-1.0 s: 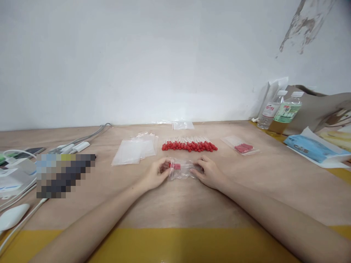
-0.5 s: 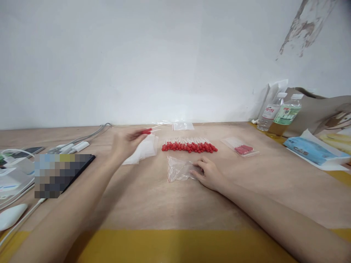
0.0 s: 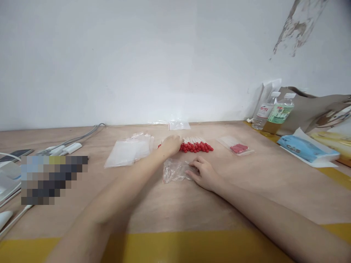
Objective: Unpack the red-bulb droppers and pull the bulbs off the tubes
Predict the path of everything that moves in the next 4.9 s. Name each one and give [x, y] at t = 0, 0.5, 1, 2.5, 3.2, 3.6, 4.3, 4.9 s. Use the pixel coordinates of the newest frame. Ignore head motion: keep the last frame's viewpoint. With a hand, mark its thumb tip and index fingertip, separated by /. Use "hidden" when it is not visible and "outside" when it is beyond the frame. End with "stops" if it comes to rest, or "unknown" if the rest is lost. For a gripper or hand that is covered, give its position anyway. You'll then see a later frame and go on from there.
clear zip bag: [178, 171] [178, 172] [179, 174] [125, 150] stops
clear zip bag: [235, 145] [235, 145] [235, 145] [179, 176] [179, 172] [180, 172] [182, 181] [181, 183]
left hand: [178, 144]/[181, 144] [168, 181]/[177, 168] [163, 173]/[168, 164] [144, 157]/[142, 153] [167, 171]/[160, 158] [168, 173]/[162, 163] [168, 177]/[170, 172] [169, 175]/[166, 174]
right hand: [188, 171]/[188, 167] [187, 176]/[183, 164] [195, 175]/[188, 165] [186, 175]/[182, 174] [182, 188]/[179, 168] [181, 186]/[179, 168] [168, 176]/[160, 175] [169, 170]/[168, 173]

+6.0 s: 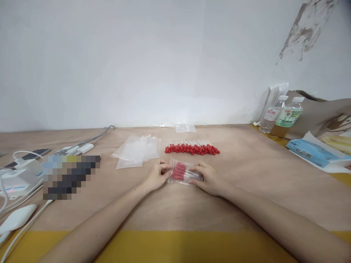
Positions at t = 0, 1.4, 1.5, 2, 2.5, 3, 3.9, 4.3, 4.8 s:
small bunch of red-bulb droppers: [184, 170] [182, 171] [183, 170] [174, 170] [143, 141] [162, 146] stops
pair of red-bulb droppers: [183, 178] hidden hidden [185, 172] [186, 171] [186, 171] [186, 172] [185, 173] [181, 172]
left hand: [174, 173]/[176, 170] [177, 176]/[179, 174] [175, 174]/[179, 169] [172, 174]/[172, 167] [142, 143]/[141, 139] [164, 151]/[164, 143] [179, 173]/[183, 171] [181, 178]/[184, 169] [179, 176]/[179, 173]
right hand: [191, 181]/[188, 172] [195, 175]/[192, 169] stops

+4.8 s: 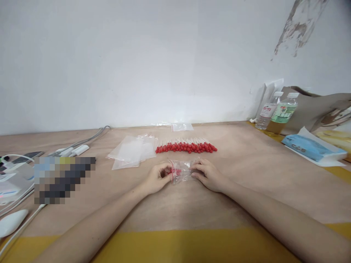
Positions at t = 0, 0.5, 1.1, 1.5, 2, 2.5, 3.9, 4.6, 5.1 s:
clear zip bag: [184, 172] [183, 170] [183, 170] [183, 172] [182, 174] [159, 158] [131, 147] stops
pair of red-bulb droppers: [178, 172] [135, 143] [163, 144] [159, 146] [159, 146] hidden hidden hidden hidden
red dropper bulb: hidden hidden hidden hidden hidden hidden [157, 149] [176, 170] [174, 169]
clear dropper tube: hidden hidden hidden hidden hidden hidden [158, 142] [186, 168] [184, 167]
left hand: [176, 175]/[177, 172] [133, 146]/[131, 143] [163, 142]/[165, 144] [170, 160]/[175, 153] [171, 180]/[174, 164] [148, 158]/[148, 154] [155, 150]/[153, 152] [172, 173]/[175, 171] [177, 172]/[180, 165]
right hand: [194, 174]/[190, 171] [194, 174]/[190, 171] [194, 174]/[189, 170] [193, 175]/[188, 170] [194, 181]/[187, 166] [194, 180]/[188, 166] [194, 179]/[189, 166] [192, 171]/[187, 161] [185, 167]/[184, 168]

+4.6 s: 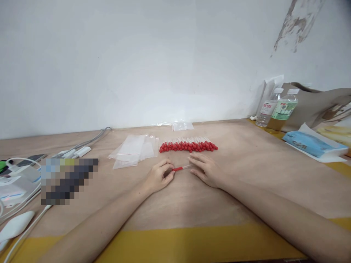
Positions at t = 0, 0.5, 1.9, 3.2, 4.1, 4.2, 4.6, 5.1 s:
red dropper bulb: [177, 169] [176, 168] [177, 167] [178, 169] [154, 155] [155, 155] [156, 158] [161, 157]
clear dropper tube: [187, 167] [185, 166] [186, 167] [187, 168] [188, 156] [188, 155] [183, 156] [182, 156]
left hand: [173, 172]/[176, 170] [179, 171]/[181, 164] [179, 165]/[177, 175] [180, 168]/[175, 176] [156, 156]/[159, 154] [157, 157]/[159, 155] [161, 159]/[160, 159] [164, 149]/[160, 146]
right hand: [193, 170]/[188, 160] [186, 166]/[185, 167] [189, 168]/[185, 168] [193, 167]/[186, 167] [193, 158]/[191, 158] [191, 158]/[190, 159] [182, 164]/[186, 165] [183, 162]/[184, 159]

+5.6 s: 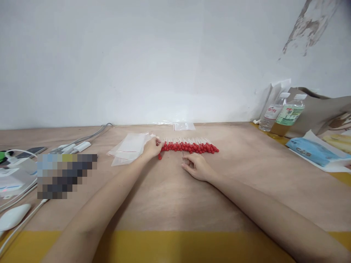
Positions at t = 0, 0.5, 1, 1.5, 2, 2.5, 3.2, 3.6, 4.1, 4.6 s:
red dropper bulb: [161, 146] [146, 155] [171, 167] [173, 168] [173, 169] [173, 171] [173, 169] [171, 167] [153, 156] [154, 158]
clear dropper tube: [163, 140] [155, 150] [183, 165] [183, 168] [183, 169] [182, 170] [182, 168] [183, 167] [185, 155] [182, 159]
left hand: [163, 143]/[160, 144] [154, 153]/[152, 151] [170, 168]/[170, 167] [176, 169]/[177, 166] [177, 170]/[172, 173] [176, 168]/[172, 178] [173, 168]/[171, 171] [169, 165]/[166, 172] [157, 155]/[155, 150] [155, 163]/[158, 154]
right hand: [183, 165]/[181, 160] [185, 163]/[183, 156] [183, 166]/[179, 160] [180, 169]/[179, 170] [181, 170]/[183, 171] [186, 169]/[182, 169] [182, 168]/[183, 170] [186, 166]/[184, 165] [190, 159]/[185, 158] [177, 171]/[178, 160]

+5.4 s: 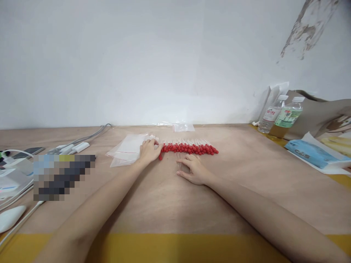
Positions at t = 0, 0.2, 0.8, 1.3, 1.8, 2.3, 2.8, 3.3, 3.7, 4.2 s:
red dropper bulb: hidden [164, 148] [166, 158] [170, 165] [174, 168] [171, 168] [172, 167] [149, 150] [151, 153] hidden
clear dropper tube: hidden [166, 142] [177, 156] [181, 165] [182, 168] [180, 168] [182, 168] [186, 157] [184, 160] [183, 160]
left hand: [162, 144]/[158, 146] [164, 143]/[161, 146] [165, 160]/[164, 160] [171, 168]/[173, 162] [175, 168]/[174, 170] [173, 166]/[170, 176] [172, 169]/[172, 169] [150, 151]/[153, 147] [157, 152]/[157, 150] [164, 152]/[162, 147]
right hand: [178, 173]/[177, 162] [178, 173]/[177, 162] [183, 163]/[184, 146] [180, 166]/[179, 164] [179, 169]/[180, 171] [184, 166]/[179, 167] [181, 168]/[185, 174] [191, 159]/[186, 154] [184, 161]/[183, 161] [180, 166]/[181, 155]

